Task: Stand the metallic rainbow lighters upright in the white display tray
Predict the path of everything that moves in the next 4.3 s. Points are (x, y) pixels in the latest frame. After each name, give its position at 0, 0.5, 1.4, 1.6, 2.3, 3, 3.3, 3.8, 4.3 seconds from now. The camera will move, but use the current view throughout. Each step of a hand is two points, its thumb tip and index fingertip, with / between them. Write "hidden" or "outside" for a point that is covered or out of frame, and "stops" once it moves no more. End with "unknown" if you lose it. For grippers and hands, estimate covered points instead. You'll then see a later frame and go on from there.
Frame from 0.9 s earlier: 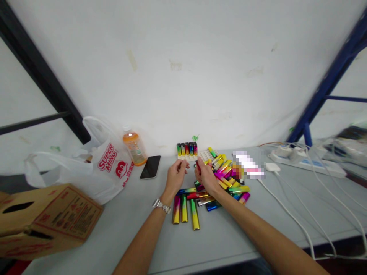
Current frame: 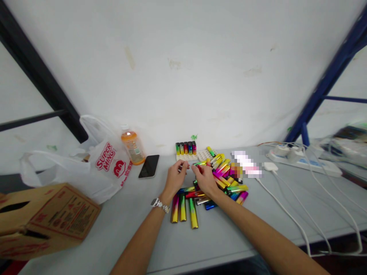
silver-gold metallic lighter: (196, 168) (197, 169) (197, 166) (195, 166) (180, 151) stops
blue-gold metallic lighter: (186, 190) (186, 190) (186, 190) (187, 190) (182, 171) (180, 166) (179, 162) (187, 160) (199, 165)
left hand: (189, 161)/(189, 168) (190, 162)/(190, 168) (189, 187)/(189, 186) (188, 194)/(188, 190) (186, 174)/(187, 171) (182, 163)/(177, 160) (181, 159)/(177, 158) (186, 160)/(181, 163) (185, 160)/(186, 168)
right hand: (192, 165)/(198, 176) (194, 164)/(200, 176) (197, 157)/(191, 161) (192, 161)/(192, 163) (184, 150)/(182, 149) (183, 148)/(183, 147) (186, 149)/(184, 145) (190, 157)/(191, 159) (199, 154)/(196, 166)

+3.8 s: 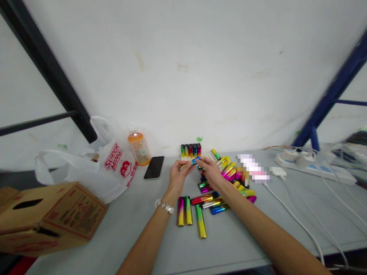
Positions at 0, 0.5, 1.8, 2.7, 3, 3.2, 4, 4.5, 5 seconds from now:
blue-gold metallic lighter: (194, 162) (206, 167) (205, 168) (187, 152) stops
green-gold metallic lighter: (205, 184) (205, 184) (205, 183) (198, 181) (192, 175) (189, 169) (198, 170) (206, 167) (203, 168)
magenta-gold metallic lighter: (181, 212) (181, 212) (181, 212) (181, 212) (181, 212) (181, 212) (181, 212) (184, 207) (183, 196)
green-gold metallic lighter: (189, 211) (189, 211) (189, 211) (189, 211) (189, 211) (189, 211) (189, 211) (190, 204) (190, 194)
left hand: (192, 162)/(187, 165) (191, 162)/(192, 170) (203, 185)/(200, 182) (194, 184)/(191, 181) (191, 171)/(189, 169) (192, 166)/(188, 163) (198, 167)/(197, 163) (193, 173)/(197, 166) (185, 169)/(188, 170)
right hand: (196, 159)/(197, 161) (206, 156)/(202, 169) (203, 158)/(203, 161) (188, 151)/(187, 151) (188, 150)/(187, 148) (187, 152)/(185, 148) (199, 158)/(198, 176) (206, 156)/(205, 172) (202, 158)/(201, 173)

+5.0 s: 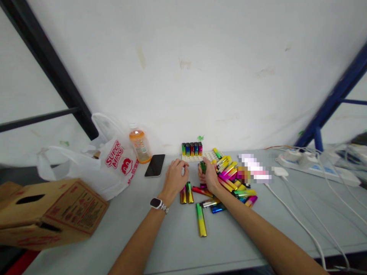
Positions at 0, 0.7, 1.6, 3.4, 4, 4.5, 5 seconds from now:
green-gold metallic lighter: (204, 167) (203, 167) (183, 152) stops
magenta-gold metallic lighter: (183, 194) (183, 193) (182, 171) hidden (208, 156) (202, 150) (201, 151)
green-gold metallic lighter: (190, 192) (189, 193) (189, 193) (189, 185) (190, 178) (191, 167) (189, 168)
left hand: (186, 167)/(189, 168) (184, 187)/(182, 181) (184, 173)/(184, 169) (193, 178)/(186, 178) (191, 177)/(188, 178) (195, 168)/(193, 165) (193, 166)/(188, 166)
right hand: (202, 157)/(201, 172) (202, 157)/(199, 164) (184, 150)/(181, 151) unknown

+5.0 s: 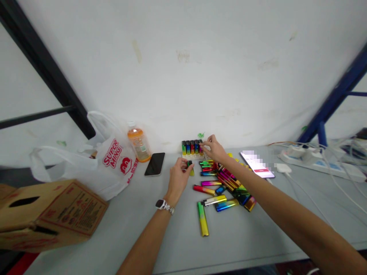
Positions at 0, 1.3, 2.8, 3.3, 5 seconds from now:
green-gold metallic lighter: (189, 167) hidden (196, 148) stops
red-gold metallic lighter: (204, 190) (203, 190) (188, 172) (191, 170) hidden
left hand: (194, 164)/(189, 164) (195, 183)/(195, 180) (189, 168)/(188, 165) (191, 168)/(189, 164) (198, 179)/(203, 174)

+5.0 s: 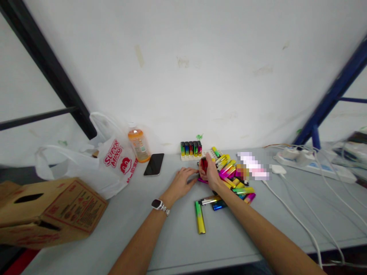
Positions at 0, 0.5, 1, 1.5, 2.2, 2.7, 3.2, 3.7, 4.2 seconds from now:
magenta-gold metallic lighter: (204, 181) (199, 180) (189, 171) (189, 167) (199, 166) (201, 168) (201, 167) (198, 167) (198, 164)
green-gold metallic lighter: (200, 217) (200, 217) (200, 217) (200, 217) (200, 217) (200, 217) (200, 217) (200, 217) (197, 197)
left hand: (196, 179)/(201, 175) (193, 182)/(193, 181) (186, 168)/(185, 169) (184, 161)/(184, 162) (177, 156)/(184, 163) (179, 156)/(186, 165) (195, 176)/(185, 181) (195, 189)/(183, 187) (194, 186)/(181, 178)

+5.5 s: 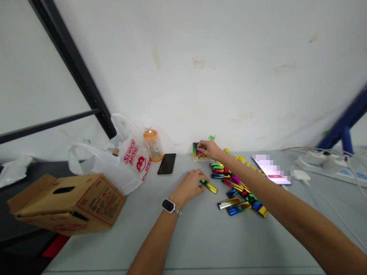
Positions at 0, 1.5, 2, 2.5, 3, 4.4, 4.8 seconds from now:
green-gold metallic lighter: (209, 186) (218, 171) (224, 173) (224, 172) (220, 170) (195, 153) (196, 153)
silver-gold metallic lighter: (229, 203) (229, 203) (229, 203) (229, 203) (228, 204) (203, 176) (202, 169)
left hand: (203, 186)/(210, 183) (220, 173)/(216, 170) (220, 175)/(216, 169) (218, 174)/(215, 172) (227, 210)/(218, 200) (200, 176)/(199, 172) (198, 169)/(197, 166)
right hand: (199, 150)/(197, 150) (220, 160)/(212, 177) (222, 160)/(223, 175) (222, 161)/(222, 176) (219, 162)/(217, 164) (194, 151)/(191, 151) (198, 151)/(196, 145)

